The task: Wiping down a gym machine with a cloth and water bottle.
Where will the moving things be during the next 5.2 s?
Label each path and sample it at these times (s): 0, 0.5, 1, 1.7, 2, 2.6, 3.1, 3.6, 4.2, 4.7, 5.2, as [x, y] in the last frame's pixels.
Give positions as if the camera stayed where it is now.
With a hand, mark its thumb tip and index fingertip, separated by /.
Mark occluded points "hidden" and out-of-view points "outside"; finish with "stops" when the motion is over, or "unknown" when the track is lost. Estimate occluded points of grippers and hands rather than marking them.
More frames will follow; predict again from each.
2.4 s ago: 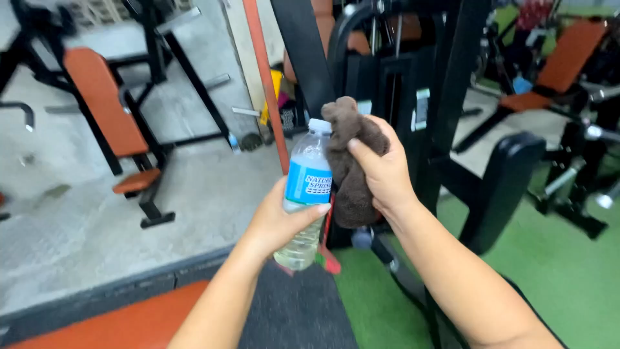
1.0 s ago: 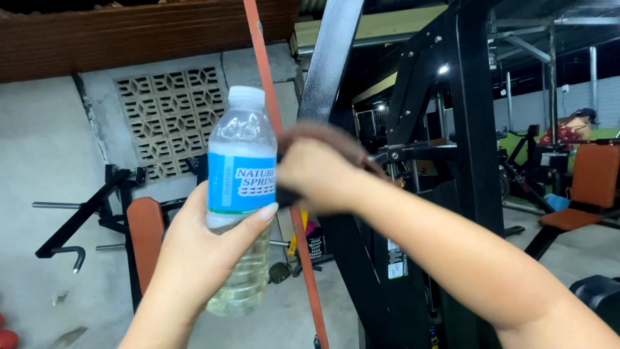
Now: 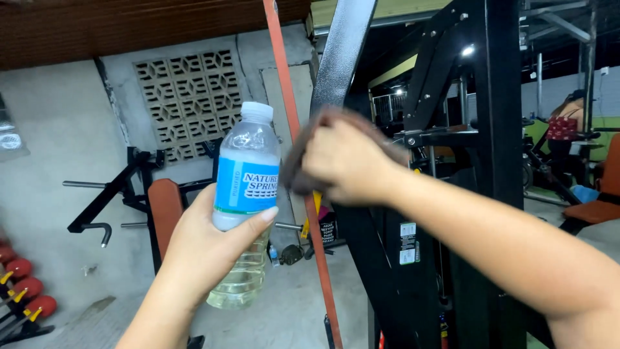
clear water bottle with blue label: [245, 204] [287, 188] [295, 177] [287, 195] [287, 215] [281, 244] [269, 254] [308, 258] [378, 287] [389, 306] [414, 331]
brown cloth: [325, 141] [358, 75] [357, 43] [362, 227] [308, 110] [350, 168] [357, 265] [364, 138] outside [416, 179] [451, 348]
left hand: [272, 211]/[249, 197] [314, 197]/[293, 182] [324, 183]/[305, 170] [311, 201]/[295, 189] [313, 224]/[295, 205] [303, 256]/[283, 236] [288, 268]/[274, 249] [329, 271]/[314, 250] [403, 302]/[376, 275] [422, 317]/[383, 295] [447, 348]/[401, 320]
right hand: [327, 187]/[316, 171] [332, 103]/[367, 61] outside [355, 253]/[345, 226] [312, 150]/[299, 104] [341, 208]/[323, 183] [349, 273]/[346, 252] [353, 122]/[369, 106] [425, 297]/[412, 297] [383, 196]/[376, 185] outside/[426, 345]

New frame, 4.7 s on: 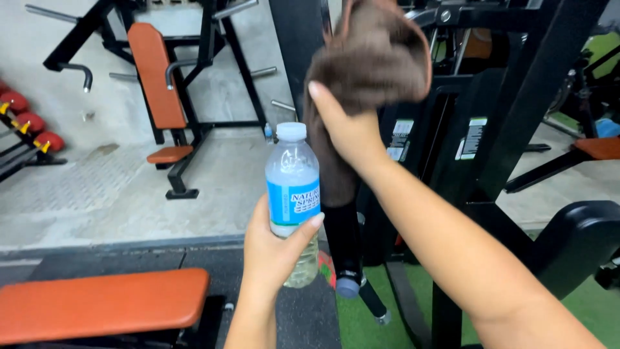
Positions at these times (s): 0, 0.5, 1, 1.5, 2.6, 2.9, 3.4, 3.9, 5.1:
clear water bottle with blue label: [294, 204] [318, 229] [317, 268] [325, 286] [328, 301] [327, 303] [337, 312] [341, 311] [321, 288]
brown cloth: [363, 78] [371, 248] [400, 228] [395, 291] [388, 297] [383, 286] [407, 340] [389, 300] [372, 252]
curved black gym machine swing arm: [305, 63] [305, 63] [339, 176] [346, 184] [347, 213] [343, 214] [357, 206] [342, 205] [323, 188]
left hand: [318, 218]/[294, 193] [339, 247]/[312, 218] [324, 301]/[304, 262] [327, 322]/[313, 279] [328, 338]/[311, 294] [329, 342]/[311, 297] outside/[320, 304] outside/[326, 304] [333, 322]/[307, 285]
right hand: [316, 92]/[318, 79] [347, 257]/[352, 241] [381, 237]/[374, 233] [382, 287]/[385, 277] [352, 281]/[377, 258] [354, 280]/[372, 258] [410, 322]/[410, 312] [393, 274]/[387, 276] [336, 211]/[337, 201]

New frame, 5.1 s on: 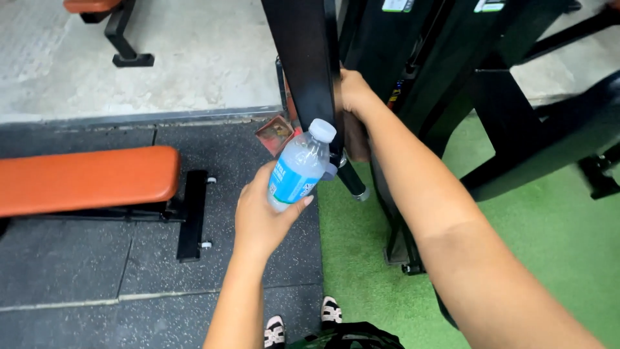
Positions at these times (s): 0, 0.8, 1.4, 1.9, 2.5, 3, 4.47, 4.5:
clear water bottle with blue label: [298, 169] [308, 169] [291, 168] [269, 159] [267, 166] [269, 165] [270, 121] [272, 121]
brown cloth: [356, 138] [360, 109] [379, 116] [338, 166] [356, 161] [362, 161] [334, 127] [334, 128]
curved black gym machine swing arm: [305, 53] [300, 45] [312, 43] [321, 47] [360, 45] [368, 45] outside outside
left hand: [309, 201]/[283, 165] [320, 202]/[291, 165] [307, 199]/[277, 170] [283, 190]/[253, 161] [278, 198]/[252, 163] [277, 198]/[253, 160] [291, 148]/[258, 111] [293, 148]/[260, 112]
right hand: [320, 90]/[322, 78] [354, 81]/[343, 85] [385, 120]/[371, 103] [309, 180]/[313, 165] [372, 146]/[367, 144] [373, 139]/[366, 139] [314, 135]/[325, 108] [314, 138]/[324, 112]

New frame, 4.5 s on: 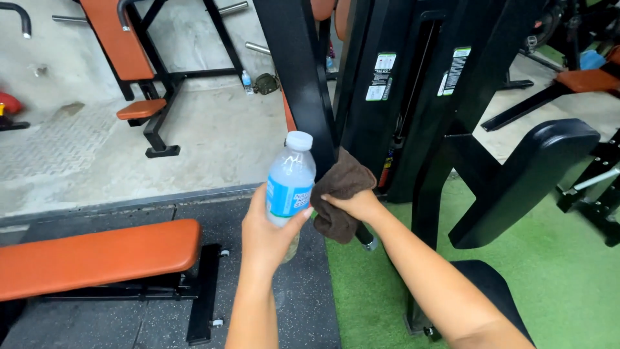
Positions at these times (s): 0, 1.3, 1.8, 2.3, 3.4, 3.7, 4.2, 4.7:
clear water bottle with blue label: [290, 191] outside outside outside outside outside outside outside
brown cloth: [341, 192] outside outside outside outside outside outside outside
curved black gym machine swing arm: [298, 73] outside outside outside outside outside outside outside
left hand: [309, 211]/[279, 185] outside outside outside outside outside outside outside
right hand: [324, 202]/[331, 179] outside outside unknown

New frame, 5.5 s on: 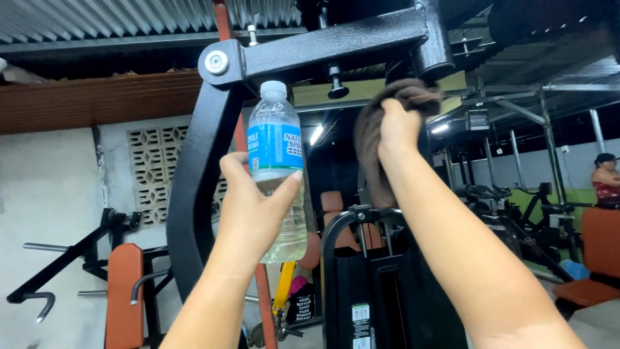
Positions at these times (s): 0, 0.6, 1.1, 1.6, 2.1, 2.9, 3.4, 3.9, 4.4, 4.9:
clear water bottle with blue label: [276, 170] [265, 170] [267, 217] [264, 323] outside outside outside outside hidden hidden
brown cloth: [383, 131] [336, 154] [359, 209] [358, 318] outside outside outside hidden hidden hidden
curved black gym machine swing arm: [189, 228] [195, 226] [198, 262] outside [246, 346] outside outside hidden hidden hidden
left hand: [298, 175]/[253, 157] [287, 178]/[242, 158] [288, 224]/[242, 205] [278, 318]/[252, 288] outside outside outside outside unknown
right hand: [392, 96]/[408, 87] [351, 82]/[334, 85] [352, 128]/[354, 122] [337, 250]/[329, 244] outside outside outside unknown

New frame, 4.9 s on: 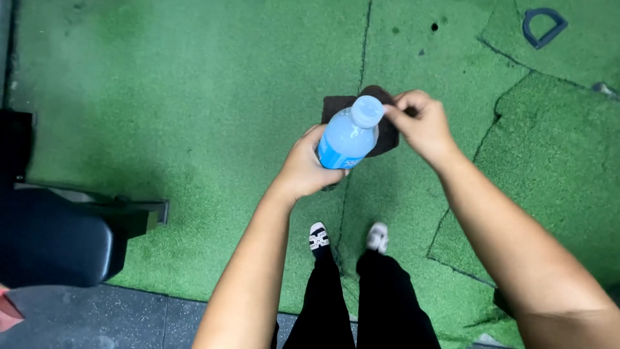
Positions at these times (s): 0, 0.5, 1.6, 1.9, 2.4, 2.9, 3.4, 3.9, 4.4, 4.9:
clear water bottle with blue label: [347, 138] [389, 51] [427, 16] [432, 16] [401, 6] [330, 42] [268, 159] outside outside outside
brown cloth: [373, 121] [393, 12] outside outside outside [318, 9] [230, 117] [107, 333] outside outside
small black knob: [434, 27] [434, 27] [434, 27] [456, 41] [411, 31] [350, 34] [277, 110] [168, 231] [95, 307] outside
left hand: [346, 172]/[343, 133] [393, 70]/[384, 38] [426, 29]/outside [431, 27]/[430, 0] [406, 17]/outside [348, 45]/[325, 34] [299, 158]/[256, 150] [213, 347]/outside outside outside
right hand: [386, 112]/[395, 113] [484, 60]/[487, 51] [455, 49]/[458, 33] [451, 54]/[456, 37] [408, 39]/[410, 30] [345, 42]/[332, 31] [284, 114]/[268, 106] [180, 246]/[144, 240] [85, 342]/[51, 348] outside

